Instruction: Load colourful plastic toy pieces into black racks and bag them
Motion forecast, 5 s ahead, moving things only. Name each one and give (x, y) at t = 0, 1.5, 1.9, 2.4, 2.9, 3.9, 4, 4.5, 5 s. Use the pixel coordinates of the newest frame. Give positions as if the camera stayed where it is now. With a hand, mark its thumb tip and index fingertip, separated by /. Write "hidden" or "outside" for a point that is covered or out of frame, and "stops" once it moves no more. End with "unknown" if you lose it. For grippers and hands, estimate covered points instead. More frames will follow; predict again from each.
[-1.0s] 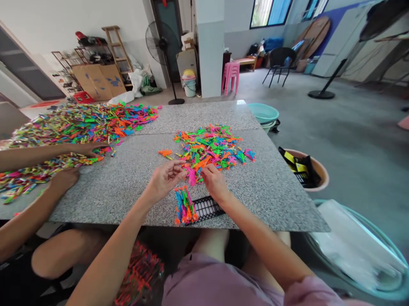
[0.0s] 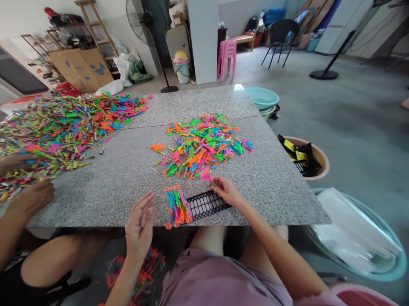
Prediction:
pink plastic toy pieces: (206, 176) (188, 200) (186, 199) (186, 198) (186, 198) hidden hidden hidden hidden
orange and pink toy pieces: hidden hidden hidden hidden hidden (216, 174) (210, 174) (202, 199) (192, 207)
left hand: (154, 210)/(156, 196) (186, 223)/(190, 201) (186, 226)/(187, 196) (189, 219)/(185, 188) (187, 220)/(187, 199) (186, 215)/(190, 208) (186, 216)/(190, 207) (185, 220)/(190, 210) (188, 221)/(190, 194)
right hand: (211, 187)/(208, 186) (198, 214)/(193, 208) (190, 220)/(187, 217) (190, 221)/(189, 222) (193, 221)/(190, 219) (224, 177)/(223, 177) (217, 181)/(218, 179) (195, 214)/(196, 212) (194, 214)/(191, 210)

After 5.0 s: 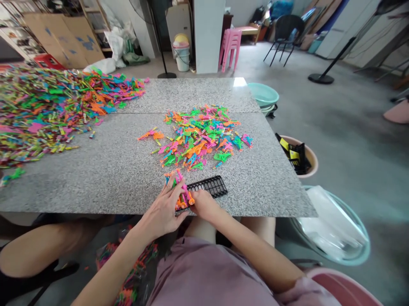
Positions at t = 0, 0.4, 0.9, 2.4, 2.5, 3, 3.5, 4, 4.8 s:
green plastic toy pieces: (222, 157) (224, 155) (221, 168) (188, 177) (188, 178) (186, 178) (187, 178) hidden hidden
blue and orange toy pieces: hidden hidden hidden hidden hidden (219, 156) (203, 192) (192, 195) (187, 194)
left hand: (186, 209)/(190, 183) (189, 202)/(193, 193) (182, 206)/(187, 199) (185, 206)/(191, 197) (184, 206)/(191, 197) (186, 207)/(191, 198) (187, 210)/(193, 196) (192, 210)/(196, 186) (187, 203)/(190, 197)
right hand: (191, 203)/(188, 200) (207, 172)/(212, 166) (214, 179)/(214, 179) (228, 152)/(222, 152) (222, 148)/(217, 150) (228, 157)/(226, 154) (196, 203)/(196, 203) (194, 202)/(190, 199) (230, 156)/(227, 157)

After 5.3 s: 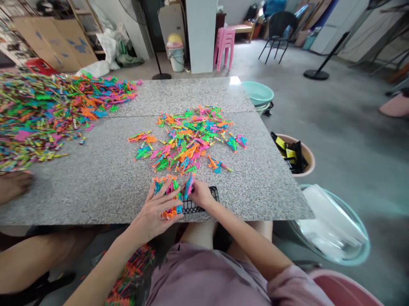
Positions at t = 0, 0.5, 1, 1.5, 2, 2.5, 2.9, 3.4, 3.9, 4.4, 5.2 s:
blue and pink toy pieces: (189, 186) (183, 189) (182, 192) hidden hidden hidden hidden hidden hidden hidden hidden
blue and orange toy pieces: (215, 167) (215, 167) (217, 169) (200, 200) (185, 203) (188, 201) (183, 204) hidden hidden hidden hidden
green and blue toy pieces: (232, 144) (232, 144) (232, 144) (232, 144) (232, 144) (233, 143) (224, 165) (195, 192) (185, 193) (185, 187) (185, 185)
pink and blue toy pieces: (241, 141) (241, 141) (241, 141) (241, 141) (241, 141) (241, 141) (241, 141) (241, 141) (241, 141) (240, 136) (236, 169)
left hand: (180, 213)/(183, 205) (181, 212)/(185, 207) (181, 213)/(182, 209) (181, 213)/(182, 209) (182, 212)/(182, 208) (185, 211)/(190, 199) (179, 213)/(187, 204) (181, 213)/(187, 204) (182, 212)/(187, 204) (182, 211)/(188, 204) (184, 214)/(191, 206)
right hand: (188, 193)/(185, 191) (183, 194)/(180, 191) (228, 169)/(226, 171) (192, 209)/(193, 210) (192, 210)/(187, 206) (227, 158)/(227, 155) (224, 156)/(221, 159) (189, 195)/(187, 192) (190, 193)/(184, 189) (232, 150)/(230, 145) (230, 175)/(231, 174)

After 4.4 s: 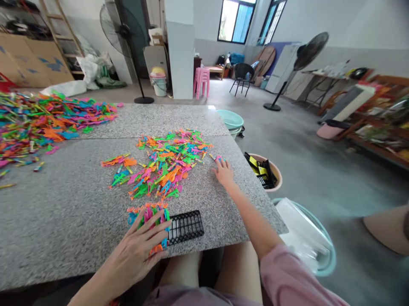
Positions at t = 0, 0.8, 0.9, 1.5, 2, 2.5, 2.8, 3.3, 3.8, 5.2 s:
pink and blue toy pieces: (219, 159) (217, 191) (205, 209) (175, 233) (171, 230) (169, 232) (166, 236) (168, 238) hidden hidden
orange and blue toy pieces: hidden hidden hidden hidden hidden (199, 194) (201, 194) (202, 194) (170, 217) (167, 213)
orange and blue toy pieces: hidden hidden hidden hidden hidden hidden hidden hidden (205, 195) (219, 199)
left hand: (162, 246)/(170, 236) (165, 249)/(172, 238) (166, 250)/(173, 237) (171, 253)/(180, 221) (169, 250)/(179, 228) (165, 247)/(176, 231) (162, 247)/(174, 232) (162, 247)/(172, 230) (164, 245)/(172, 229) (167, 244)/(172, 232)
right hand: (213, 172)/(211, 168) (213, 197)/(214, 196) (196, 219)/(198, 215) (178, 239)/(174, 234) (182, 179)/(173, 173) (201, 186)/(193, 184) (202, 186)/(191, 184) (194, 205)/(192, 202) (171, 219)/(166, 213) (213, 210)/(213, 205)

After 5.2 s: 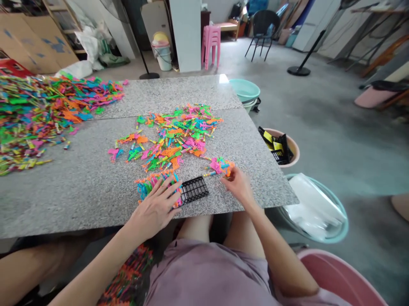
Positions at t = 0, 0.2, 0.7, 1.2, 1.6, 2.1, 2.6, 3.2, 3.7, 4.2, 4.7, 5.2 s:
orange and blue toy pieces: (226, 169) (197, 183) (193, 192) (183, 196) (181, 196) (181, 194) hidden hidden hidden hidden hidden hidden
pink plastic toy pieces: (216, 165) (216, 165) (216, 165) (216, 165) (216, 165) (222, 163) (221, 165) (188, 177) (176, 177) (173, 183) hidden hidden
pink and green toy pieces: hidden hidden hidden hidden hidden (210, 166) (210, 166) (210, 166) (210, 166) (212, 172) (194, 184) (177, 196)
left hand: (178, 206)/(182, 196) (177, 204)/(182, 197) (177, 204)/(182, 195) (179, 204)/(185, 186) (181, 207)/(187, 187) (176, 206)/(183, 194) (174, 207)/(180, 197) (176, 206)/(180, 197) (178, 207)/(181, 201) (176, 209)/(181, 198) (176, 212)/(182, 198) (176, 212)/(182, 184)
right hand: (221, 181)/(222, 177) (193, 197)/(193, 189) (189, 201)/(189, 198) (185, 201)/(184, 193) (187, 201)/(183, 195) (221, 178)/(214, 181) (224, 174)/(229, 178) (181, 186)/(182, 182) (177, 183)/(175, 183) (225, 174)/(222, 174) (187, 199)/(187, 196) (185, 200)/(181, 196)

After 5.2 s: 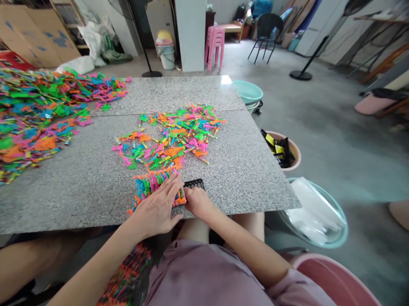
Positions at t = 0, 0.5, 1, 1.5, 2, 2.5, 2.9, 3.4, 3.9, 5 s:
orange and green toy pieces: (199, 154) (197, 153) (204, 164) (186, 186) (178, 183) (176, 181) hidden hidden hidden hidden
pink plastic toy pieces: hidden hidden (204, 153) (204, 153) (204, 153) (201, 159) (202, 177) (189, 195) (182, 195) (179, 195)
left hand: (179, 212)/(186, 184) (180, 205)/(183, 195) (174, 211)/(182, 200) (174, 212)/(181, 201) (173, 213)/(184, 198) (172, 214)/(185, 197) (173, 220)/(184, 193) (175, 223)/(182, 185) (177, 222)/(185, 188) (172, 219)/(183, 198)
right hand: (187, 200)/(184, 195) (201, 165)/(203, 158) (200, 182)/(202, 182) (183, 188)/(181, 184) (190, 175)/(187, 167) (212, 159)/(208, 159) (193, 193)/(191, 191) (189, 204)/(186, 202) (186, 200)/(181, 197) (207, 173)/(201, 176)

